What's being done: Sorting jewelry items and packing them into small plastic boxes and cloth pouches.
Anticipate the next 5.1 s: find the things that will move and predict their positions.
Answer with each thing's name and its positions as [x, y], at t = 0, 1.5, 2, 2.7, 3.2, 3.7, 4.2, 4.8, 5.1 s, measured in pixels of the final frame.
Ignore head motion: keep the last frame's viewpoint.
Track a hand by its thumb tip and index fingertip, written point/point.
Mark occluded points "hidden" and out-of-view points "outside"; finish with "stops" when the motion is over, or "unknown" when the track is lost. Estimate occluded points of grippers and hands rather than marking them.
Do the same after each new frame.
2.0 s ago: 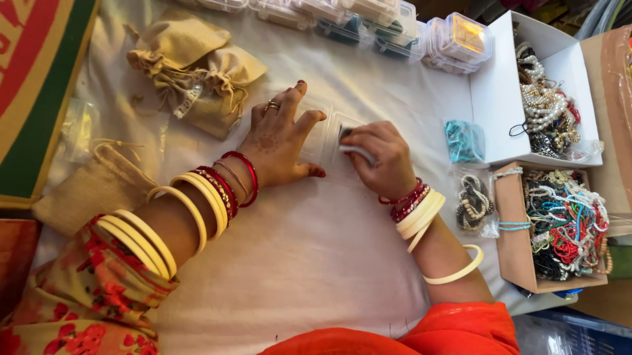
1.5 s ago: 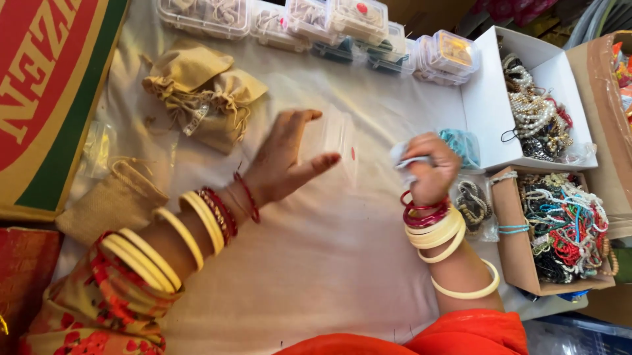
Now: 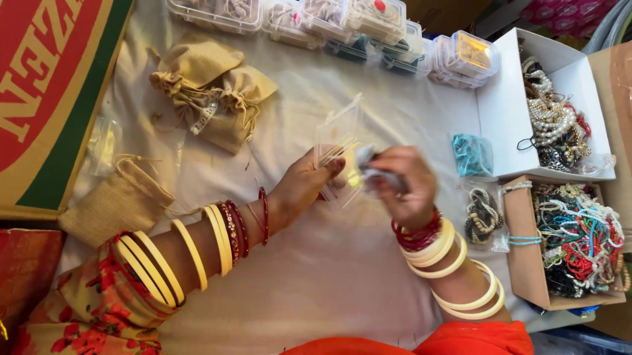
clear plastic box with red sticker: [339, 158] [341, 168] [343, 167] [328, 186] [327, 185] [343, 154] [331, 156] [333, 144] [333, 144]
pale blue wiping cloth: [375, 171] [372, 156] [326, 179] [424, 162] [436, 189] stops
beige drawstring pouch: [195, 62] [195, 62] [195, 62] [195, 62] [195, 62] [195, 62] [195, 62] [186, 46] [276, 1]
left hand: [338, 163]/[344, 158] [321, 138]/[349, 133] [326, 145]/[357, 154] [311, 130]/[320, 109] [303, 115]/[310, 114] [338, 190]/[346, 155] [335, 191]/[336, 137] [175, 60]/[152, 35] [247, 24]/[223, 10]
right hand: [371, 182]/[372, 169] [364, 159]/[379, 142] [328, 194]/[319, 193] [428, 167]/[422, 162] [349, 216]/[349, 206] [355, 187]/[360, 170] [325, 195]/[344, 141] [334, 177]/[347, 130] [343, 186]/[352, 147]

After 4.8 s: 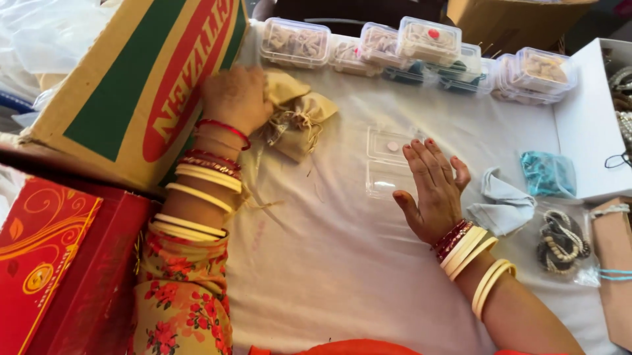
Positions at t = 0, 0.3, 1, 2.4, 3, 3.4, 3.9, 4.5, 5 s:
clear plastic box with red sticker: [391, 163] [391, 163] [391, 163] [394, 179] [395, 181] [392, 173] [391, 170] [395, 177] [393, 183]
beige drawstring pouch: [278, 86] [344, 45] [430, 177] [409, 201] [430, 173] [400, 203] [401, 192] [393, 198] [397, 206]
left hand: [269, 97]/[255, 81] [315, 67]/[299, 59] [401, 198]/[407, 161] [385, 203]/[376, 175] [378, 230]/[379, 153] [377, 216]/[379, 188] [384, 211]/[376, 184] [379, 211]/[375, 189] [376, 209]/[372, 144]
right hand: [394, 189]/[409, 146] [404, 197]/[414, 161] [410, 190]/[419, 165] [394, 221]/[403, 184] [417, 187]/[425, 178] [387, 223]/[394, 195] [398, 198]/[400, 173] [392, 198]/[392, 188] [390, 195]/[428, 142]

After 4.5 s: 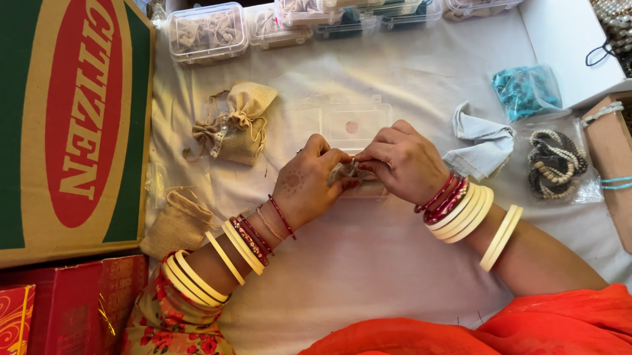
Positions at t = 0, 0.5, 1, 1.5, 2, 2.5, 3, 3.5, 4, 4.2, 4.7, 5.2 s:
clear plastic box with red sticker: [355, 146] [357, 152] [352, 169] [350, 173] [349, 173] [330, 147] [244, 41] [217, 17] stops
beige drawstring pouch: [355, 172] [362, 179] [351, 171] [349, 175] [347, 177] [329, 150] [244, 43] [220, 20] [212, 17] stops
beige drawstring pouch: [250, 101] [250, 101] [250, 101] [250, 101] [250, 101] [250, 101] [250, 101] [250, 101] [258, 96] [243, 95] [369, 152] [249, 145]
left hand: [354, 184]/[345, 160] [352, 181]/[324, 115] [338, 177]/[338, 121] [331, 201]/[348, 143] [331, 195]/[346, 142] [310, 171]/[319, 121] [241, 69]/[225, 18] [219, 46]/[206, 15] [277, 124]/[255, 80] [262, 108]/[257, 98] [358, 129]/[361, 125] [269, 149]/[258, 123]
right hand: [365, 166]/[362, 155] [363, 162]/[391, 89] [381, 193]/[380, 173] [373, 208]/[381, 182] [372, 201]/[374, 175] [367, 169]/[366, 136] [365, 160]/[366, 120] [367, 160]/[365, 120] [367, 162]/[360, 127] [361, 163]/[358, 129] [373, 163]/[377, 118] [395, 151]/[404, 89]

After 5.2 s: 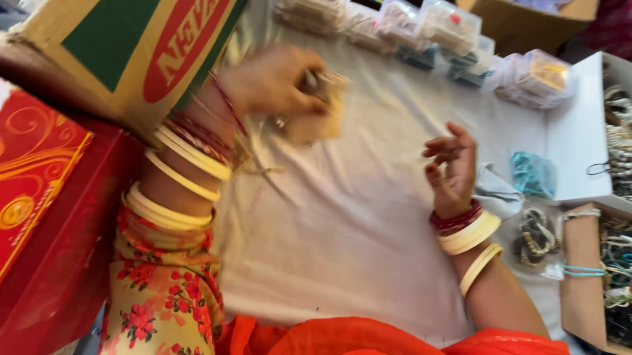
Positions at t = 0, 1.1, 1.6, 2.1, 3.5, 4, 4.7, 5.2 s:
pale blue wiping cloth: [497, 191] [497, 191] [497, 191] [497, 191] [425, 137] [435, 150] [412, 170] [401, 174]
beige drawstring pouch: [324, 102] hidden hidden [293, 117] stops
clear hinged plastic box: hidden hidden hidden outside [419, 165] [439, 142] [412, 170] [405, 165]
left hand: [329, 116]/[325, 91] [419, 168]/[420, 152] [387, 154]/[388, 142] [418, 182]/[417, 166] [406, 196]/[404, 166] [386, 207]/[393, 118] [386, 207]/[405, 121] [380, 198]/[401, 119]
right hand: [428, 165]/[447, 125] outside outside outside [427, 161]/[426, 135] [414, 153]/[414, 136] [397, 157]/[403, 142] [387, 185]/[384, 175]

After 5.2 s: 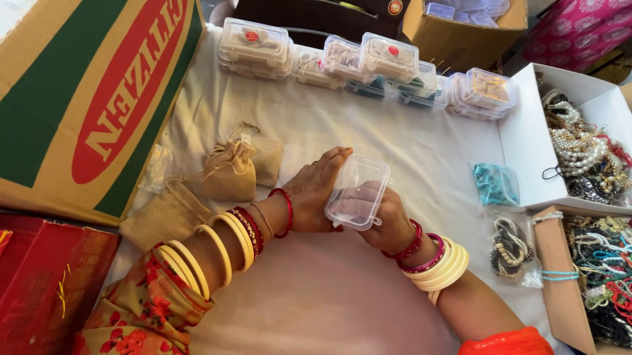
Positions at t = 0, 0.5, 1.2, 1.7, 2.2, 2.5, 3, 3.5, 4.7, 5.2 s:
pale blue wiping cloth: [354, 204] [360, 203] [353, 198] [365, 194] [350, 205] [361, 188] [361, 212] [365, 206] [357, 197] [358, 187]
clear hinged plastic box: [357, 193] [365, 195] [360, 191] [366, 196] [354, 186] [363, 193] [361, 195] [331, 148] [349, 159] [348, 148]
left hand: [341, 229]/[346, 148] [350, 228]/[349, 149] [344, 228]/[349, 146] [342, 238]/[355, 155] [336, 230]/[344, 146] [341, 230]/[350, 149] [341, 227]/[348, 149] [345, 201]/[319, 117] unknown
right hand: [343, 217]/[337, 208] [346, 210]/[350, 188] [342, 205]/[348, 195] [337, 222]/[331, 206] [335, 222]/[334, 206] [352, 189]/[357, 174] [376, 222]/[354, 206] [344, 209]/[343, 186] [345, 196]/[353, 188] [348, 189]/[354, 180]

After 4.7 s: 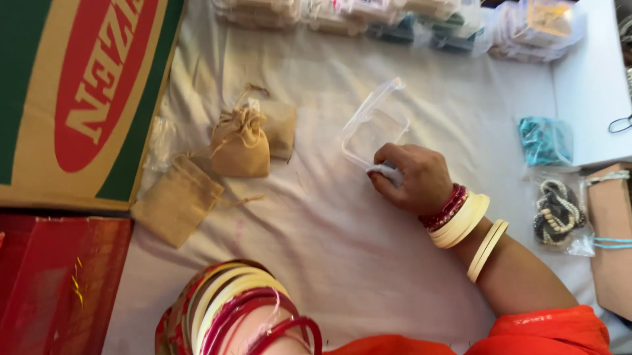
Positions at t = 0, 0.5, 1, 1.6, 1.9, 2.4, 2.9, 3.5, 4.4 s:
pale blue wiping cloth: [386, 174] [388, 164] [388, 167] [427, 187] [568, 115] [431, 189] [428, 186] [490, 155] [423, 220]
clear hinged plastic box: [375, 130] [375, 118] [385, 121] [458, 125] [422, 115] [449, 148] [444, 150] [455, 178] [448, 170]
right hand: [372, 172]/[380, 163] [376, 165]/[383, 154] [378, 163]/[387, 157] [407, 182]/[433, 157] [591, 142]/[593, 89] [460, 161]/[445, 131] [456, 147]/[435, 132] [489, 164]/[504, 141] [410, 218]/[417, 233]

